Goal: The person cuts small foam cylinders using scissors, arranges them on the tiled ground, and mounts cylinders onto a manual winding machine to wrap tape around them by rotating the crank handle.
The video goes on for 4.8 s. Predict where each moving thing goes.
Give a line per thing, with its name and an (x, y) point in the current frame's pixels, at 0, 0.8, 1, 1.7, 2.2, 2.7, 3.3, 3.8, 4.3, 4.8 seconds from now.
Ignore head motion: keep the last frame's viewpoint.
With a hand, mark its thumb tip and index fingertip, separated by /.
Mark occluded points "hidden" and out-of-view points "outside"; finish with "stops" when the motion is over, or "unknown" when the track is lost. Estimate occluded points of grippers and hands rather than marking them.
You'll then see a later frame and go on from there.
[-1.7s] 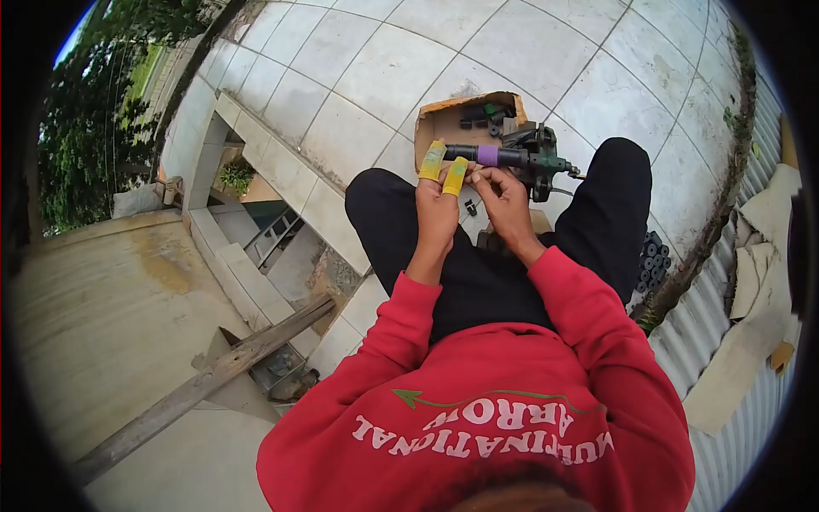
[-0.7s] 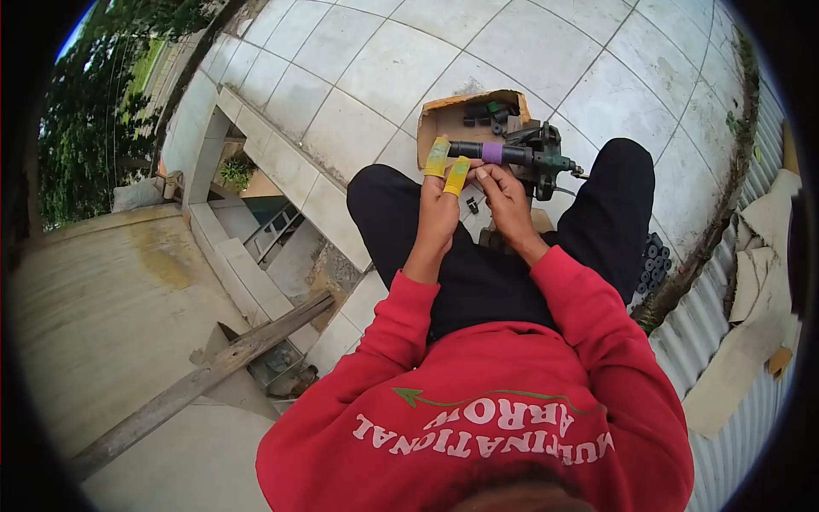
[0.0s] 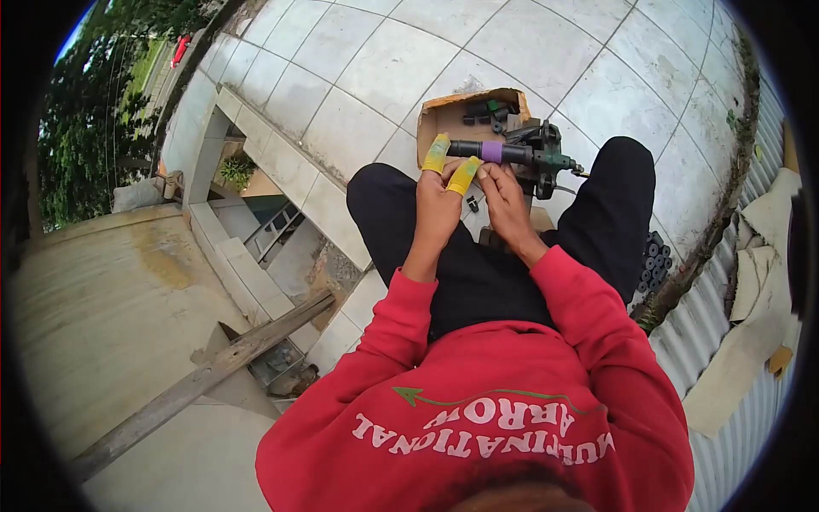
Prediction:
left hand: (471, 165)/(449, 138) (465, 157)/(442, 134) (465, 157)/(445, 134) (473, 131)/(458, 103) (474, 127)/(464, 100) (476, 126)/(466, 101) (479, 125)/(470, 99) (475, 131)/(479, 109) (479, 131)/(481, 112) (483, 127)/(480, 107)
right hand: (480, 174)/(476, 174) (474, 183)/(471, 167) (475, 183)/(475, 169) (480, 181)/(482, 179) (477, 182)/(479, 182) (477, 184)/(479, 184) (477, 184)/(480, 182) (480, 188)/(483, 186) (481, 197)/(483, 183) (510, 244)/(510, 223)

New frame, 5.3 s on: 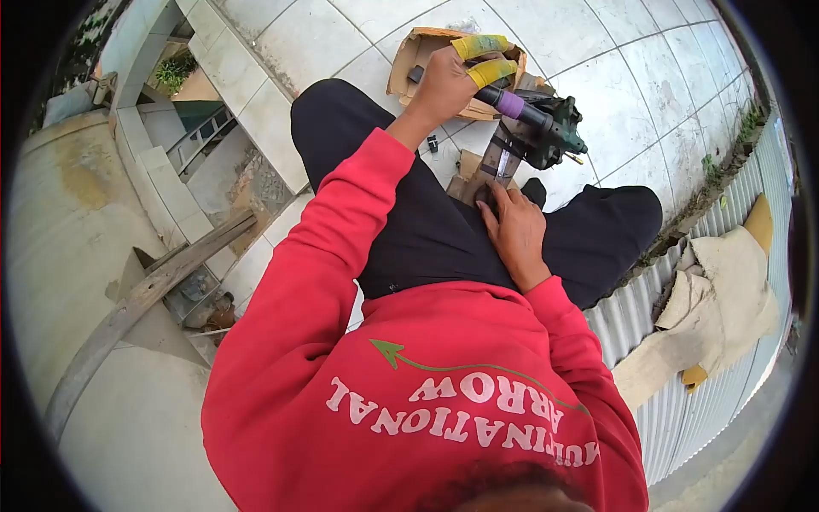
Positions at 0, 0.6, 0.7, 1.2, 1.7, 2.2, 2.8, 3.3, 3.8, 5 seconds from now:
black-handled scissors: (493, 184) (511, 196) (513, 203) (543, 146) (529, 121) (472, 200) (463, 192) stops
metal crank handle of the winding machine: hidden hidden hidden hidden hidden hidden (569, 154) (573, 141) (578, 134) (590, 118)
left hand: (506, 68)/(507, 48) (504, 66)/(508, 50) (506, 67)/(509, 49) (505, 66)/(507, 49) (506, 67)/(509, 51) (439, 44)/(476, 50) (497, 130)/(490, 111) (493, 124)/(500, 117) (492, 122)/(501, 111) (481, 124)/(491, 112)
right hand: (491, 205)/(493, 186) (510, 214)/(520, 187) (515, 222)/(520, 196) (551, 177)/(550, 146) (546, 148)/(540, 122) (489, 219)/(490, 206) (567, 172)/(569, 147) (566, 147)/(565, 143) (573, 131)/(571, 126) (600, 104)/(599, 98)

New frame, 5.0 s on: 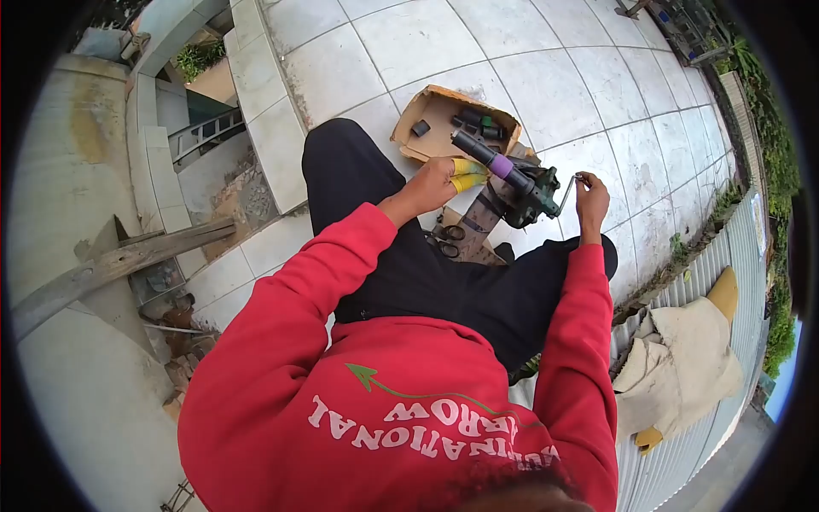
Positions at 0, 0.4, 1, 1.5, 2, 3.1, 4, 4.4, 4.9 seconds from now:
metal crank handle of the winding machine: (568, 191) (576, 191) (579, 217) (537, 247) (565, 225) hidden hidden hidden hidden
left hand: (473, 180)/(484, 171) (478, 178)/(487, 169) (477, 176)/(485, 168) (482, 176)/(489, 171) (471, 195)/(479, 185) (463, 140)/(467, 123) (488, 144)/(495, 139) (492, 138)/(496, 132) (484, 145)/(494, 138)
right hand: (579, 179)/(579, 173) (595, 174)/(596, 169) (603, 225)/(604, 217) (520, 285)/(519, 279) (569, 226)/(573, 220) (489, 178)/(483, 174) (485, 180)/(481, 177) (487, 174)/(483, 175) (484, 184)/(482, 187)

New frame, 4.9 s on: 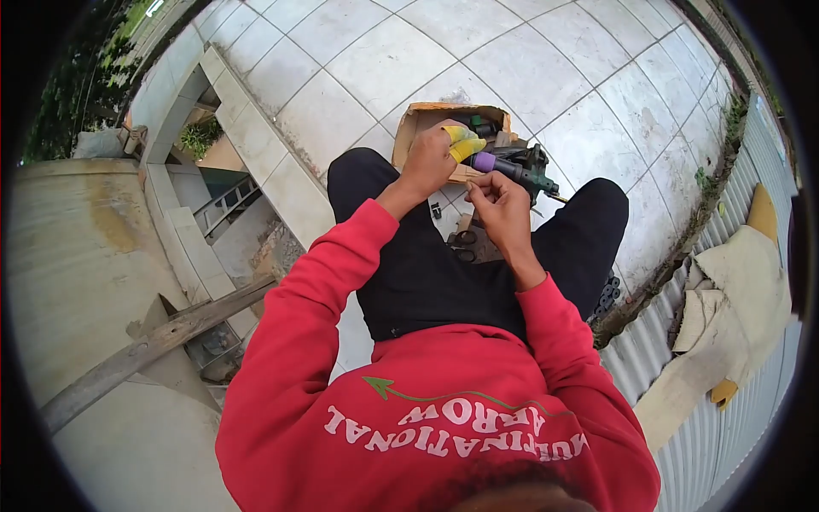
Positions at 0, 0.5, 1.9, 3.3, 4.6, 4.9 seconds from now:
metal crank handle of the winding machine: hidden hidden hidden (560, 195) (562, 170) (563, 171)
left hand: (461, 147)/(468, 137) (468, 137)/(474, 128) (416, 133)/(459, 133) (473, 173)/(473, 156) (465, 185)/(474, 176) (460, 186)/(473, 174)
right hand: (470, 183)/(470, 187) (470, 175)/(468, 176) (475, 166)/(475, 145) (548, 193)/(554, 195) (564, 165)/(563, 162) (565, 163)/(565, 160)

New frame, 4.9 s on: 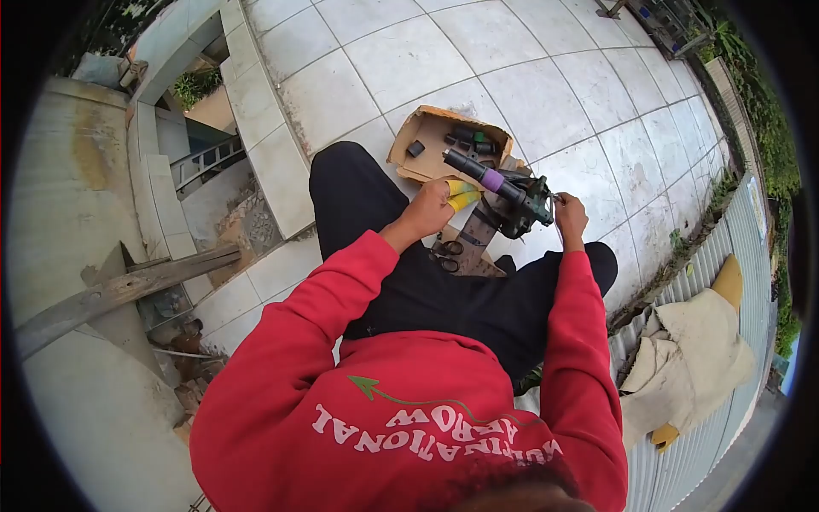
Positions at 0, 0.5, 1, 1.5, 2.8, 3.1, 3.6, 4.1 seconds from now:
metal crank handle of the winding machine: (553, 205) (558, 202) (563, 198) (567, 199) (574, 208) (574, 213) (573, 227) (560, 245)
right hand: (557, 198)/(557, 195) (569, 189)/(569, 184) (579, 182)/(581, 177) (590, 181)/(590, 176) (603, 198)/(605, 189) (604, 208)/(605, 197) (599, 238)/(600, 223) (578, 269)/(579, 258)

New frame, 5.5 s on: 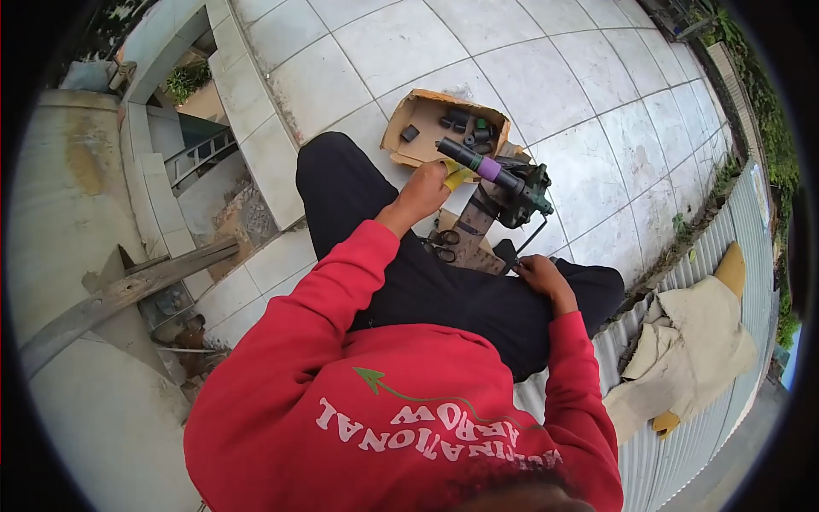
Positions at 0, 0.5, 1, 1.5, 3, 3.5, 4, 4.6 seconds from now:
metal crank handle of the winding machine: (531, 238) (533, 217) (547, 193) (564, 183) (530, 233) (549, 205) (562, 187) (573, 192)
right hand: (515, 267)/(519, 267) (524, 222)/(524, 225) (549, 188)/(550, 190) (577, 169)/(581, 172) (509, 256)/(516, 256) (538, 199)/(540, 199) (571, 171)/(572, 171) (599, 177)/(597, 173)

